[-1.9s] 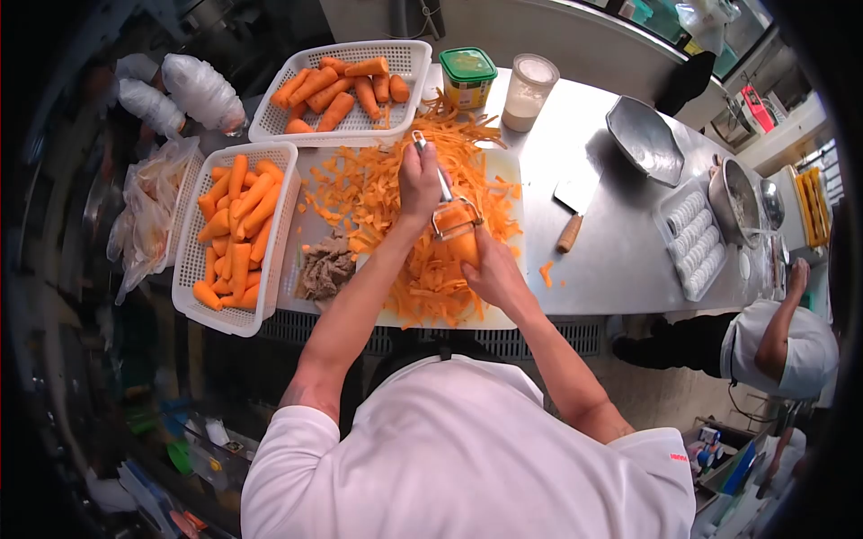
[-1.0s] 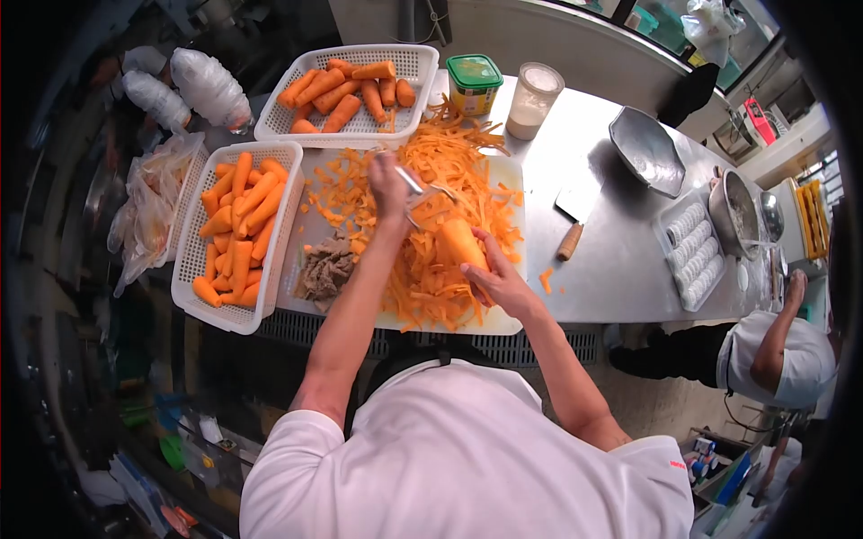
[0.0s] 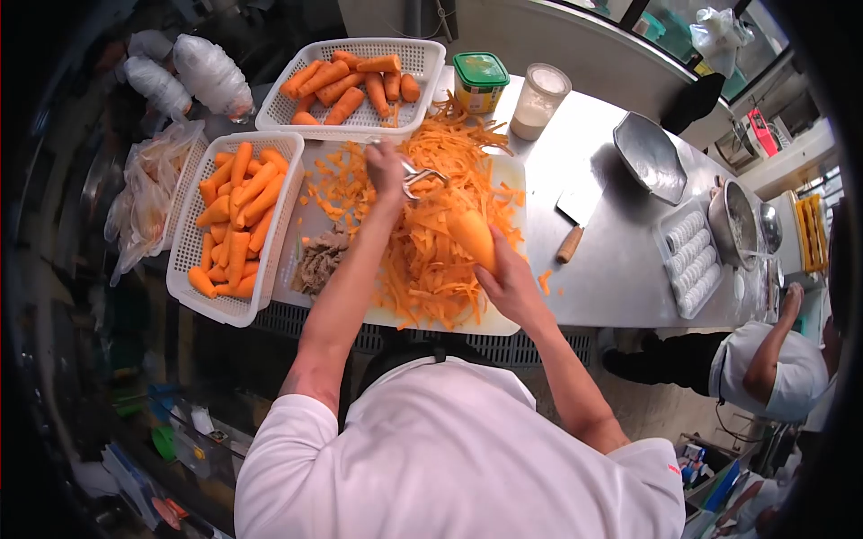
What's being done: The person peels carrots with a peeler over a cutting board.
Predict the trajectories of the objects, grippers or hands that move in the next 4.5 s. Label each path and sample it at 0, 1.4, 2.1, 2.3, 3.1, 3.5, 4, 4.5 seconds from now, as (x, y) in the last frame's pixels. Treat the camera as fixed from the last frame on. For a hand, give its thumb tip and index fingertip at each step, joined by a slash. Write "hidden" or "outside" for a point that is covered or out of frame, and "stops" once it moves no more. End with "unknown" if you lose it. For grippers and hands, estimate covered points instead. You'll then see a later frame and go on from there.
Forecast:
metal Y-shaped peeler: (415, 177) (407, 188) (335, 294) (337, 285) (312, 266) (428, 133) (450, 153) (450, 172)
thick carrot: (473, 240) (459, 245) (240, 271) stops
thick carrot: (345, 106) (345, 106) (345, 106) (341, 108) (406, 69) (459, 163) (472, 184) (476, 186)
left hand: (385, 137)/(392, 146) (368, 151)/(380, 161) (301, 278)/(308, 282) (309, 283)/(313, 285) (319, 279)/(311, 257) (430, 154)/(426, 128) (449, 178)/(446, 158) (453, 199)/(451, 176)
right hand: (480, 266)/(494, 224) (463, 273)/(472, 230) (282, 208)/(277, 171) (332, 117)/(329, 104) (389, 53)/(388, 28) (480, 116)/(453, 117) (505, 148)/(471, 142) (501, 151)/(472, 150)

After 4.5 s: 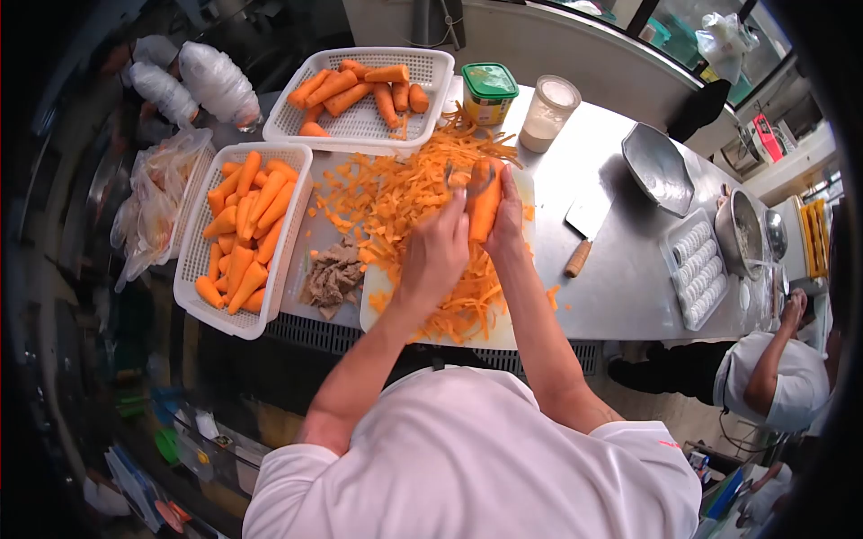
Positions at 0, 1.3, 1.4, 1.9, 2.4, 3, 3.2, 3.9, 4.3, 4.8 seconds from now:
metal Y-shaped peeler: (462, 191) (464, 230) (467, 280) (449, 262) (447, 236) (451, 179) (456, 266) (454, 202) (453, 181) (455, 207)
thick carrot: (485, 201) (498, 186) (507, 186) (500, 194) (497, 190) (484, 201) (499, 193) (490, 197) (486, 200) (492, 196)
left hand: (465, 219)/(463, 196) (464, 255)/(464, 231) (463, 298)/(465, 273) (446, 280)/(447, 254) (440, 259)/(437, 233) (448, 195)/(448, 175) (446, 279)/(450, 256) (454, 223)/(451, 203) (452, 199)/(450, 179) (456, 231)/(459, 211)
right hand: (512, 168)/(483, 167) (526, 169)/(495, 160) (536, 165)/(504, 155) (528, 170)/(500, 163) (522, 166)/(492, 163) (507, 166)/(476, 166) (522, 167)/(494, 164) (511, 167)/(483, 165) (509, 166)/(479, 166) (516, 168)/(480, 164)

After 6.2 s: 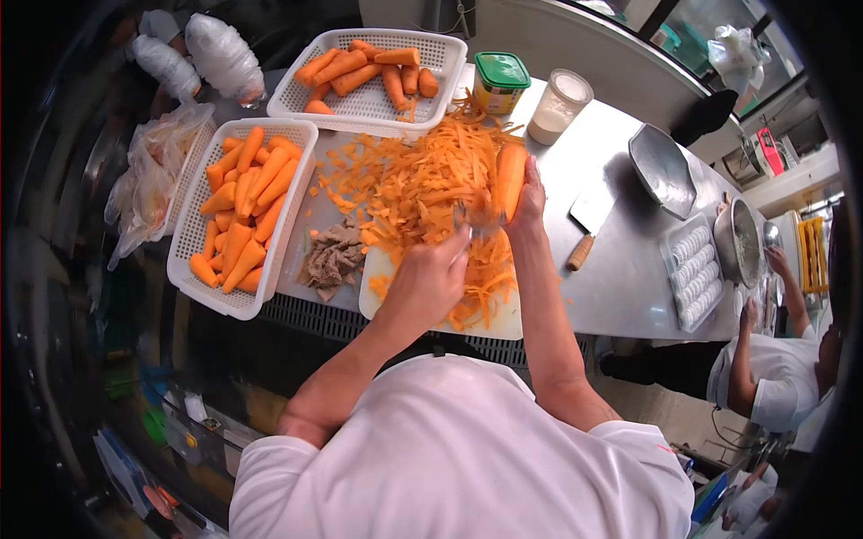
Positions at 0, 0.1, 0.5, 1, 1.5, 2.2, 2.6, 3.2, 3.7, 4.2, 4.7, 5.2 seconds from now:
metal Y-shaped peeler: (468, 230) (462, 230) (473, 257) (455, 259) (364, 192) (462, 201) (443, 176) (446, 182) (466, 193) (438, 165) (457, 179) (443, 169)
thick carrot: (508, 179) (510, 181) (512, 180) (520, 178) (486, 232) (473, 235) (476, 236) (475, 239) (478, 236) (499, 249) (482, 229) (495, 251)
left hand: (466, 247)/(466, 225) (461, 257)/(464, 237) (463, 253)/(466, 231) (444, 280)/(448, 255) (346, 144)/(359, 146) (441, 137)/(446, 153) (423, 126)/(429, 142) (426, 133)/(431, 145) (452, 138)/(454, 152) (410, 120)/(416, 134) (444, 133)/(447, 149) (418, 120)/(423, 135)
right hand: (537, 159)/(510, 150) (536, 160)/(508, 153) (540, 159)/(509, 150) (552, 161)/(515, 152) (482, 242)/(477, 214) (471, 266)/(471, 227) (478, 258)/(489, 213) (471, 276)/(482, 229) (482, 271)/(496, 225) (490, 265)/(501, 233) stops

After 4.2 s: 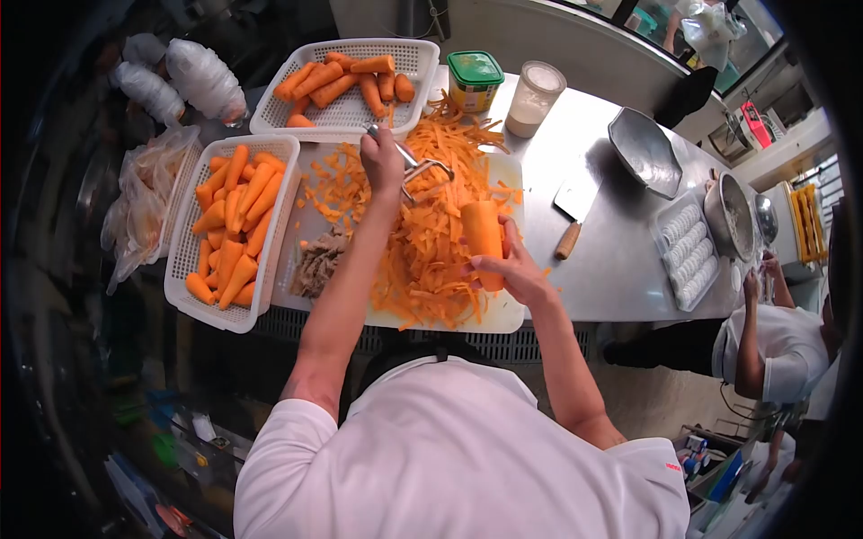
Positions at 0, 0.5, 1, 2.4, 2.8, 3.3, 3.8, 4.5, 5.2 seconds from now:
metal Y-shaped peeler: (414, 166) (435, 177) (419, 169) (351, 257) (342, 275) (350, 280) (363, 152) (444, 207) (436, 174)
thick carrot: (483, 243) (465, 225) (480, 246) (323, 190) (259, 245) stops
long tapered carrot: (371, 96) (371, 96) (371, 96) (371, 96) (359, 85) (361, 90) (426, 163) (475, 171) (473, 186)
left hand: (383, 125)/(391, 137) (418, 134)/(422, 150) (391, 124)/(397, 138) (313, 234)/(317, 240) (316, 275)/(318, 278) (343, 291)/(339, 283) (360, 172)/(355, 146) (444, 240)/(442, 213) (433, 194)/(430, 174)
right hand: (471, 258)/(481, 226) (466, 260)/(481, 215) (471, 256)/(484, 220) (309, 214)/(319, 174) (334, 108)/(341, 92) (356, 85)/(356, 94) (438, 119)/(412, 126) (504, 139)/(474, 140) (497, 147)/(466, 152)

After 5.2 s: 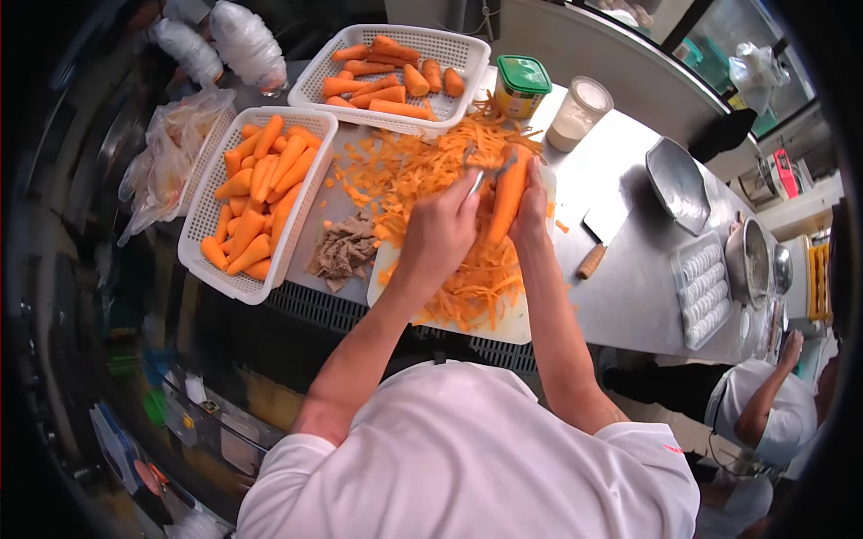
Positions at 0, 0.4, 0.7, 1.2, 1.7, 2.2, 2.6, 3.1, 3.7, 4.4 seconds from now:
metal Y-shaped peeler: (480, 177) (475, 215) (488, 266) (471, 252) (483, 250) (486, 261) (491, 260) (497, 227) (503, 170) (500, 234)
long tapered carrot: (508, 193) (524, 183) (533, 176) (522, 183) (533, 182) (537, 189) (534, 197) (537, 194) (514, 202) (538, 192)
left hand: (475, 196)/(473, 176) (472, 229)/(474, 204) (477, 275)/(485, 251) (458, 267)/(462, 246) (472, 266)/(474, 245) (477, 259)/(482, 240) (483, 258)/(487, 240) (486, 255)/(490, 237) (499, 183)/(499, 165) (490, 251)/(492, 232)
right hand: (540, 158)/(509, 158) (556, 158)/(525, 153) (565, 155)/(535, 145) (558, 159)/(524, 152) (566, 156)/(537, 147) (571, 172)/(541, 158) (569, 170)/(540, 162) (572, 175)/(540, 163) (546, 167)/(512, 164) (572, 171)/(541, 163)

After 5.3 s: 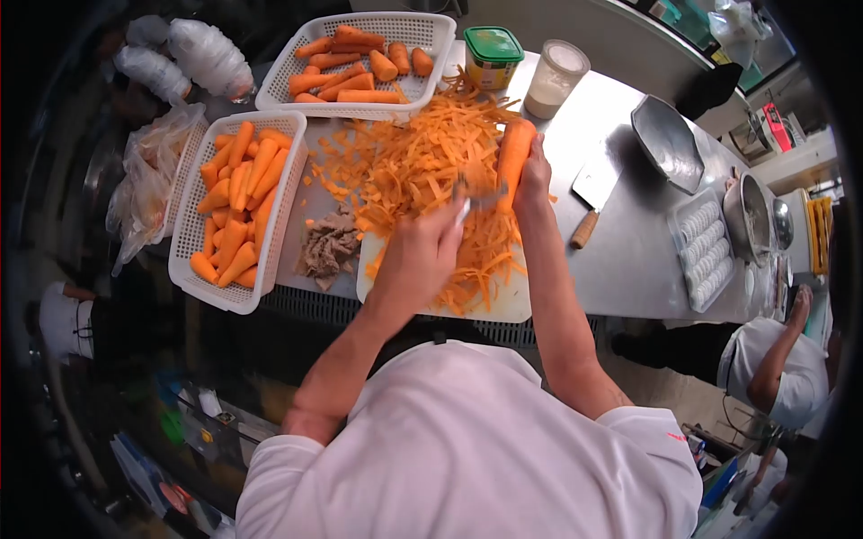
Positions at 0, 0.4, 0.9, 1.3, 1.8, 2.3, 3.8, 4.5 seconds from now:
metal Y-shaped peeler: (467, 206) (468, 230) (458, 251) (363, 176) (448, 179) (445, 167) (447, 167) (413, 148)
long tapered carrot: (512, 163) (521, 161) (526, 158) (501, 200) (476, 217) (469, 209) (469, 218) (499, 219)
left hand: (463, 228)/(465, 209) (463, 256)/(468, 240) (442, 272)/(446, 247) (309, 134)/(316, 131) (430, 119)/(437, 132) (413, 113)/(421, 126) (418, 114)/(421, 124) (379, 107)/(388, 121)
right hand: (544, 135)/(511, 130) (552, 135)/(518, 125) (558, 138)/(521, 128) (506, 196)/(490, 183) (473, 252)/(468, 207) (473, 246)/(481, 193) (472, 253)/(485, 203) (490, 246)/(497, 206)

